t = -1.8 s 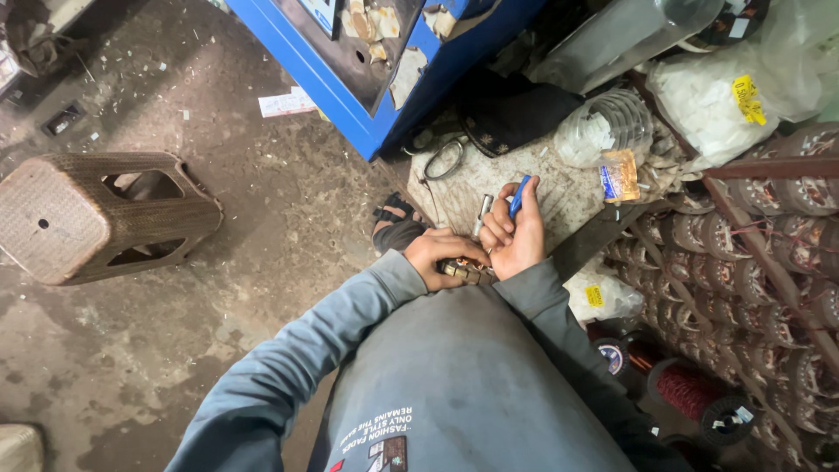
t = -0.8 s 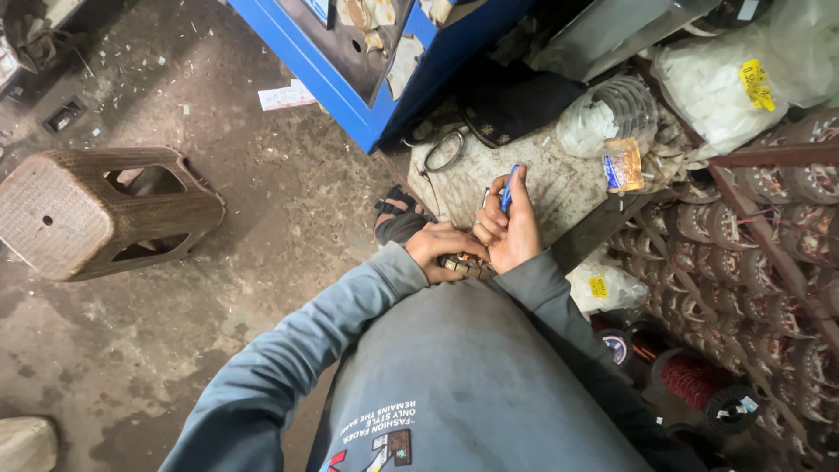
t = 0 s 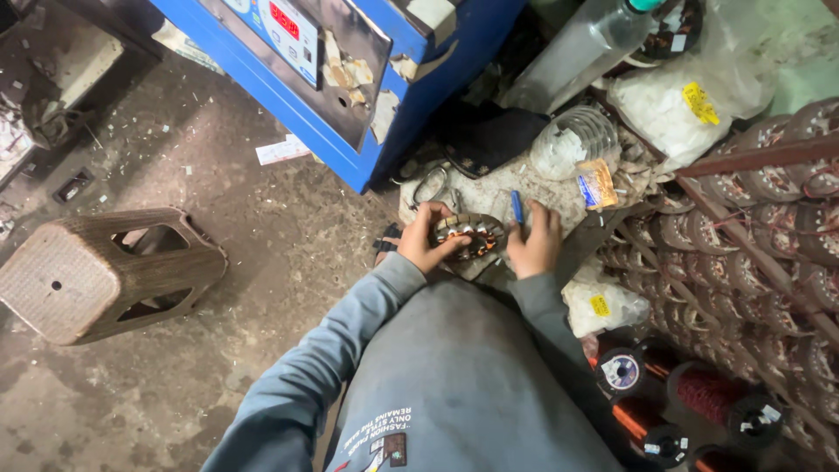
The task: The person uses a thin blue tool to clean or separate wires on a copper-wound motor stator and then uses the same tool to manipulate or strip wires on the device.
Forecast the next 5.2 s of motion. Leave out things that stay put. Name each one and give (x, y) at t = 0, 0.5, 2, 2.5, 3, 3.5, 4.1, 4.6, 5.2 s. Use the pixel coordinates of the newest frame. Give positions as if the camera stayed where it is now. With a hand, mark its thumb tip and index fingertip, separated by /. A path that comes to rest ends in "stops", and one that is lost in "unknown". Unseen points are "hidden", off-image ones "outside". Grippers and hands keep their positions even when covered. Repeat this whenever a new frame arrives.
left hand: (464, 241)/(446, 216) (449, 244)/(451, 231) (466, 245)/(461, 234) (449, 233)/(444, 222) (450, 234)/(445, 219) (458, 237)/(453, 224) (463, 239)/(462, 222) (463, 220)/(462, 210) (457, 233)/(446, 221)
right hand: (515, 220)/(526, 204) (465, 235)/(468, 229) (480, 242)/(478, 229) (473, 244)/(466, 231) (474, 234)/(467, 220) (479, 234)/(473, 223) (478, 236)/(473, 220) (477, 240)/(475, 219) (473, 238)/(467, 221)

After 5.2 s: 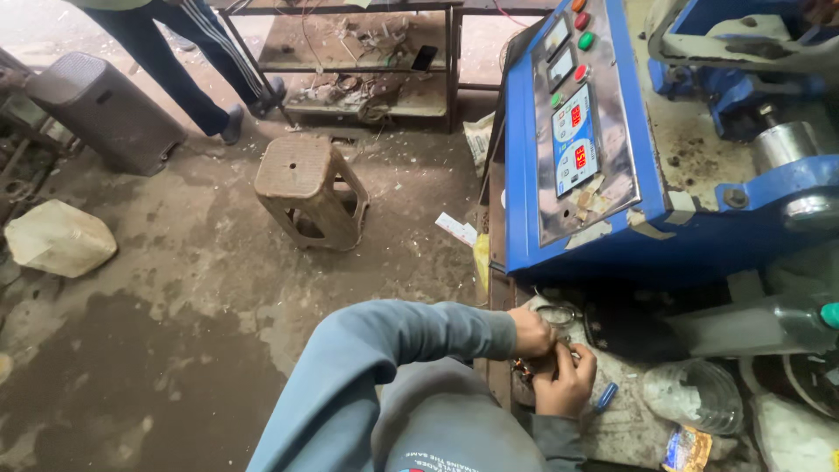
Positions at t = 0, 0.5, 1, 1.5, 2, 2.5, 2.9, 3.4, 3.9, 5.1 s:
copper-wound motor stator with shaft: (539, 358) (534, 355) (533, 339) (537, 340) (542, 339) (530, 338) stops
thin blue-handled screwdriver: (606, 397) (606, 397) (606, 397) (606, 397) (606, 397) (602, 367) (586, 296) (565, 289) (576, 307) (600, 329)
left hand: (536, 351)/(537, 336) (527, 348)/(533, 340) (524, 326)/(525, 318) (531, 339)/(534, 326) (529, 332)/(537, 318) (526, 336)/(536, 316) (529, 343)/(542, 328) (532, 342)/(539, 324) (530, 339)/(538, 323) (528, 335)/(534, 323)
right hand: (549, 362)/(557, 345) (547, 361)/(553, 344) (545, 347)/(553, 337) (550, 340)/(555, 336) (561, 397)/(565, 384) (592, 362)/(611, 362) (574, 291)/(602, 269) (552, 285)/(568, 265) (564, 302)/(580, 285) (588, 326)/(614, 314)

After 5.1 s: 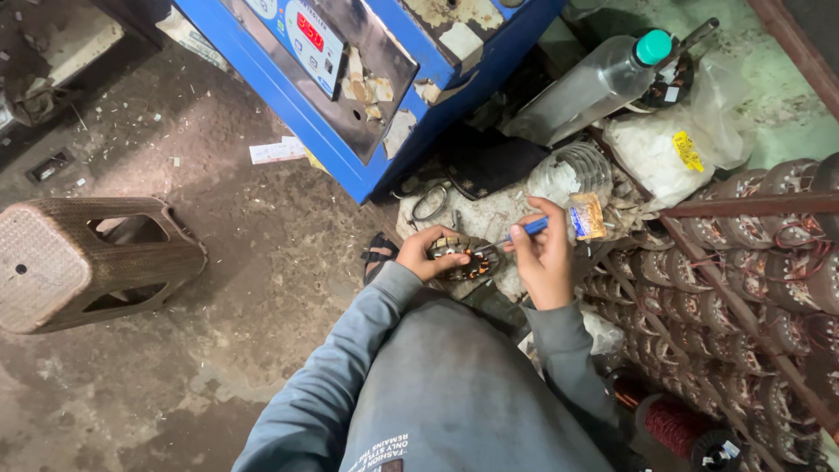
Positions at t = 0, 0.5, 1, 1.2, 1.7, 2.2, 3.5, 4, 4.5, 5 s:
copper-wound motor stator with shaft: (465, 258) (465, 257) (455, 255) (456, 255) (467, 255) (456, 257) (456, 257) (460, 255) (461, 278) (467, 285)
thin blue-handled screwdriver: (528, 229) (556, 242) (580, 252) (531, 248) stops
left hand: (464, 262)/(460, 243) (451, 254)/(450, 233) (446, 261)/(440, 240) (452, 260)/(445, 240) (457, 267)/(457, 239) (455, 264)/(454, 239) (465, 261)/(459, 240) (466, 260)/(456, 238) (459, 289)/(456, 265) (468, 296)/(464, 268)
right hand: (513, 228)/(527, 199) (427, 253)/(410, 214) (561, 236)/(572, 237) (520, 258)/(521, 248) (502, 268)/(502, 256) (482, 253)/(483, 248) (476, 260)/(468, 257) (476, 253)/(482, 226) (463, 294)/(473, 264) (473, 298)/(478, 265)

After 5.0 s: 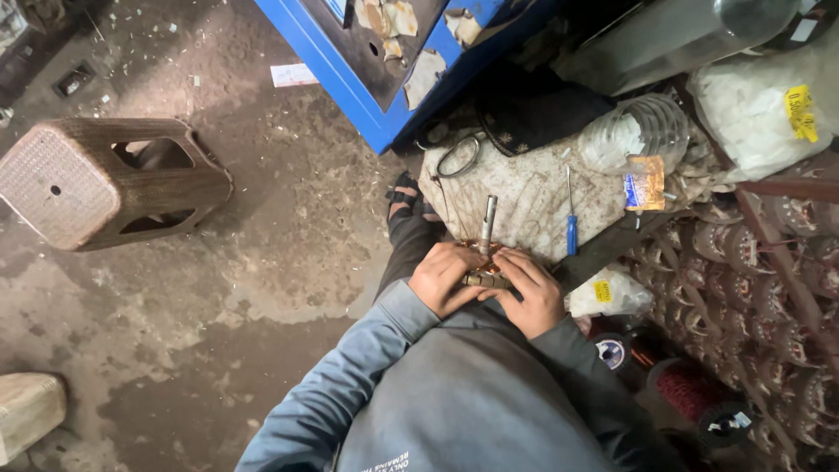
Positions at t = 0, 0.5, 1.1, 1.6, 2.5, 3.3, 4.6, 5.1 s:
copper-wound motor stator with shaft: (484, 277) (485, 271) (490, 273) (503, 273) (500, 266) (499, 236) (507, 217) (506, 218)
thin blue-handled screwdriver: (572, 229) (572, 229) (572, 229) (572, 229) (562, 239) (503, 271) (517, 235) (535, 230)
left hand: (483, 290)/(481, 260) (485, 285)/(480, 256) (481, 309)/(490, 254) (492, 302)/(501, 265) (494, 283)/(499, 252) (497, 240)/(504, 217) (504, 225)/(507, 206) (500, 225)/(503, 207)
right hand: (489, 289)/(498, 255) (494, 283)/(500, 251) (486, 216)/(483, 219) (514, 209)/(496, 214) (549, 223)/(570, 225) (501, 276)/(504, 270) (514, 249)/(511, 270) (534, 242)/(540, 254)

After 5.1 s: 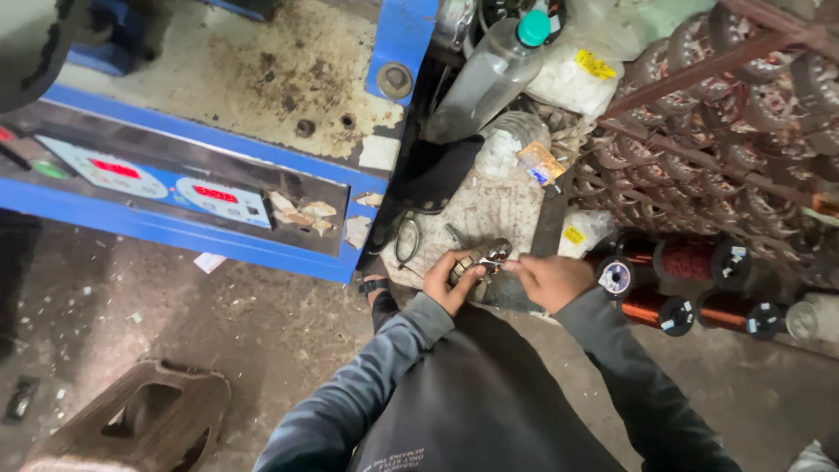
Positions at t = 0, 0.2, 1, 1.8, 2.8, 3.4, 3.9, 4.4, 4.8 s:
copper-wound motor stator with shaft: (480, 262) (478, 263) (478, 265) (483, 275) (497, 311) (494, 286) (504, 298) (503, 306) (488, 297)
thin blue-handled screwdriver: (509, 264) (522, 272) (499, 265) (562, 281) (508, 263) (483, 264) (491, 264) (520, 290) (508, 295)
left hand: (480, 270)/(472, 256) (479, 269)/(469, 252) (484, 269)/(472, 256) (483, 277)/(469, 265) (515, 336)/(500, 318) (479, 330)/(457, 314) (491, 329)/(486, 322) (495, 330)/(494, 327) (458, 301)/(454, 296)
right hand: (511, 265)/(521, 268) (525, 272)/(529, 273) (497, 267)/(498, 266) (539, 282)/(542, 279) (482, 258)/(483, 260) (477, 256)/(482, 262) (479, 256)/(478, 260) (497, 275)/(500, 273) (488, 278)/(492, 273)

